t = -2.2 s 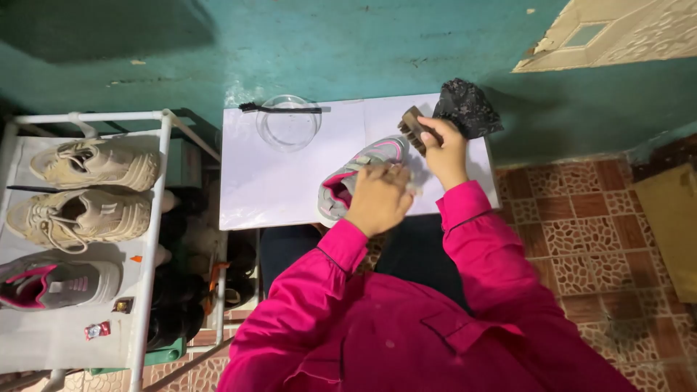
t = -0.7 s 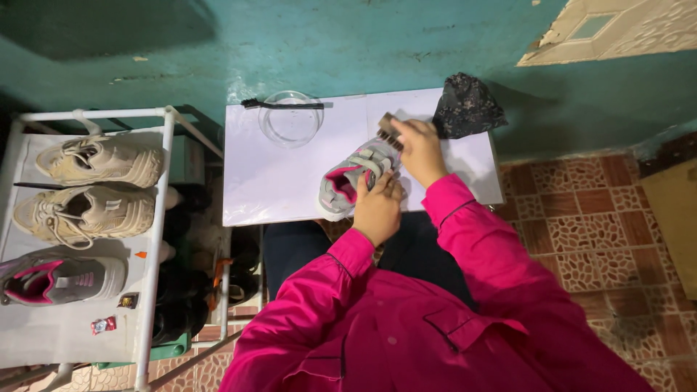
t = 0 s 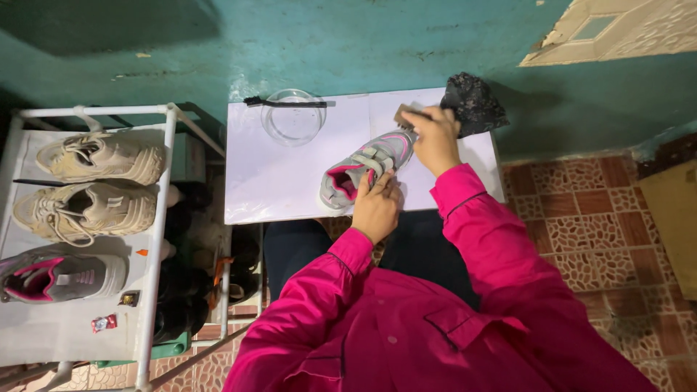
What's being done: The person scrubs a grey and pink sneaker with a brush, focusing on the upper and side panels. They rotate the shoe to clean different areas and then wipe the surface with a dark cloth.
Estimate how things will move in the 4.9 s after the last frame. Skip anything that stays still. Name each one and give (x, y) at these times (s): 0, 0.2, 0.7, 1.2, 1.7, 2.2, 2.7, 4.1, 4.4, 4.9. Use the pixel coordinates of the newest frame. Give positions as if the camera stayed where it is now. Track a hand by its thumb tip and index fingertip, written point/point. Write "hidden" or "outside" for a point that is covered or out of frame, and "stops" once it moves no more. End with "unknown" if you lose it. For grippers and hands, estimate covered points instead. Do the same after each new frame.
wooden shoe brush: (412, 118) (401, 136) (398, 124) (386, 134) (396, 129) (395, 128) (400, 125) (412, 112) (412, 129) (410, 130)
left hand: (398, 201)/(399, 187) (398, 201)/(399, 188) (398, 200)/(399, 187) (397, 200)/(398, 188) (400, 202)/(416, 181) (394, 190)/(398, 166) stops
right hand: (418, 131)/(403, 116) (406, 143)/(390, 138) (406, 137)/(392, 122) (398, 141)/(382, 130) (405, 139)/(393, 123) (403, 139)/(392, 123) (408, 130)/(397, 115) (420, 118)/(412, 101) (414, 135)/(412, 117) (414, 137)/(410, 118)

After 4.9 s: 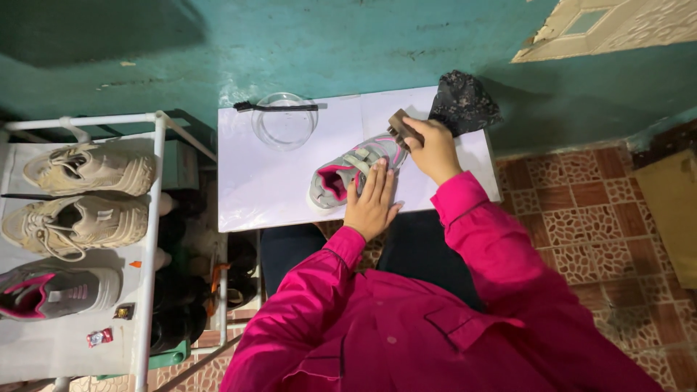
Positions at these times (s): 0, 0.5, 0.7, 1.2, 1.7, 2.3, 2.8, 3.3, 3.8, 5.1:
wooden shoe brush: (404, 131) (383, 139) (382, 140) (397, 128) (388, 134) (391, 136) (382, 144) (401, 134) (398, 134) (385, 148)
left hand: (402, 202)/(392, 171) (402, 202)/(392, 172) (401, 202)/(393, 172) (399, 202)/(392, 172) (399, 202)/(392, 173) (396, 202)/(393, 173) (395, 202)/(394, 174) (394, 201)/(395, 175) (394, 200)/(393, 182) (395, 200)/(389, 192)
right hand: (408, 138)/(403, 118) (390, 152)/(383, 135) (389, 154)/(382, 136) (401, 141)/(397, 122) (395, 150)/(388, 133) (397, 150)/(391, 133) (389, 159)/(381, 143) (403, 149)/(401, 129) (401, 149)/(395, 130) (394, 165)/(379, 149)

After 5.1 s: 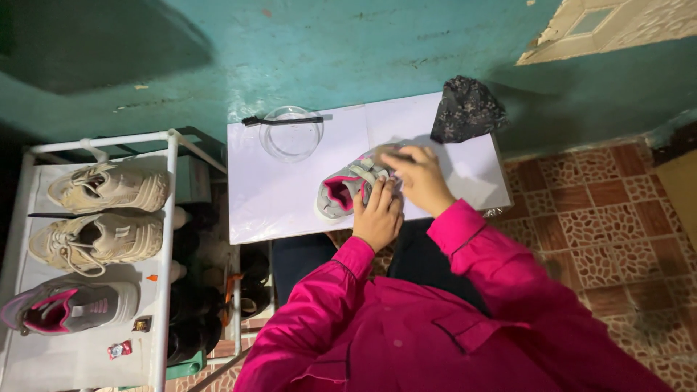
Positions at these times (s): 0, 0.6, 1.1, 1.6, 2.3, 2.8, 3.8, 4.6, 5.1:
wooden shoe brush: (390, 157) (393, 156) (396, 150) (407, 139) (387, 152) (403, 138) (399, 153) (421, 139) (420, 146)
right hand: (400, 173)/(384, 158) (399, 174)/(388, 157) (400, 165)/(393, 147) (409, 153)/(405, 134) (396, 168)/(383, 153) (408, 154)/(400, 135) (404, 173)/(398, 148) (425, 155)/(421, 130) (417, 156)/(423, 130)

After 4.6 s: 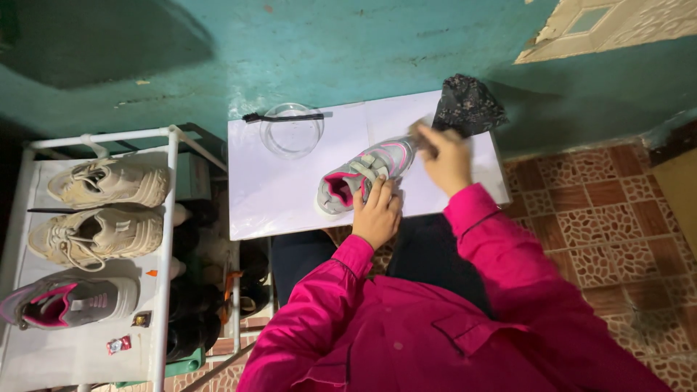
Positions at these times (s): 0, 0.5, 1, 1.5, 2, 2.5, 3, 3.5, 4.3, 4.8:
wooden shoe brush: (420, 136) (419, 143) (421, 140) (405, 141) (403, 135) (407, 137) (391, 142) (397, 146) (375, 142) (375, 155)
left hand: (400, 207)/(395, 200) (399, 206)/(394, 201) (400, 206)/(395, 200) (401, 205)/(397, 199) (401, 218)/(396, 198) (349, 166)/(337, 144) (350, 173)/(347, 152) (341, 177)/(345, 153) stops
right hand: (424, 152)/(420, 127) (416, 152)/(422, 127) (424, 146)/(420, 126) (412, 154)/(405, 139) (411, 148)/(403, 134) (411, 149)/(408, 130) (399, 155)/(391, 138) (403, 160)/(399, 146) (382, 151)/(373, 139) (390, 166)/(378, 160)

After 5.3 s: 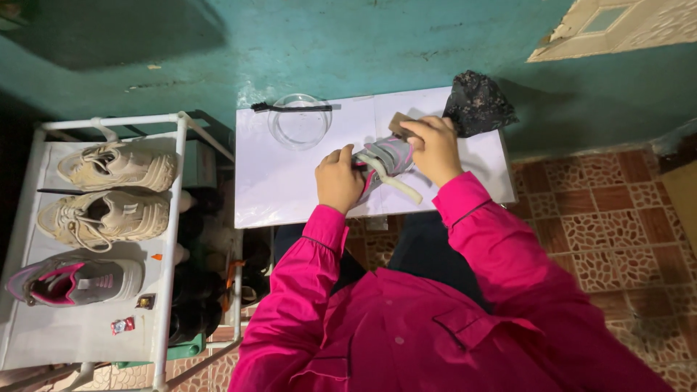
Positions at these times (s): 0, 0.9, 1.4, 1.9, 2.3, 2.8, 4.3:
wooden shoe brush: (404, 127) (406, 128) (405, 139) (429, 148) (438, 152) stops
left hand: (353, 170)/(352, 148) (354, 167)/(352, 155) (356, 170)/(359, 143) (370, 189)/(378, 161) (371, 144)/(371, 146) (406, 191)/(408, 175) (357, 141)/(350, 128)
right hand: (410, 138)/(402, 126) (413, 138)/(404, 123) (408, 150)/(403, 134) (431, 152)/(435, 136) (441, 156)/(446, 141) (441, 155)/(448, 140) (444, 159)/(452, 143)

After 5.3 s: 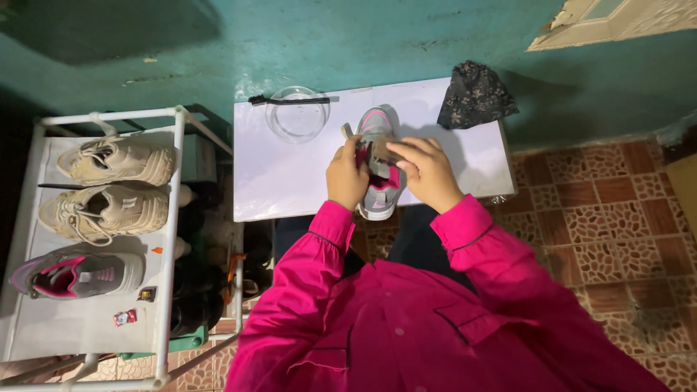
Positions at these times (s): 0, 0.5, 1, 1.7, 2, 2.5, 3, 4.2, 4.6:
grey and pink sneaker: (377, 162) (377, 163) (376, 164) (374, 153) stops
wooden shoe brush: (389, 151) (406, 157) (414, 181) (368, 169) (378, 173) (369, 164) (386, 153) (380, 149) (378, 163)
left hand: (361, 163)/(359, 138) (361, 163)/(360, 136) (361, 164)/(360, 136) (398, 206)/(346, 164) (392, 203)/(352, 159) (387, 197)/(352, 153) stops
right hand: (398, 161)/(389, 146) (411, 165)/(405, 148) (419, 181)/(408, 164) (378, 172)/(367, 161) (384, 171)/(371, 162) (379, 167)/(366, 157) (392, 159)/(382, 145) (392, 158)/(384, 145) (391, 168)/(381, 155)

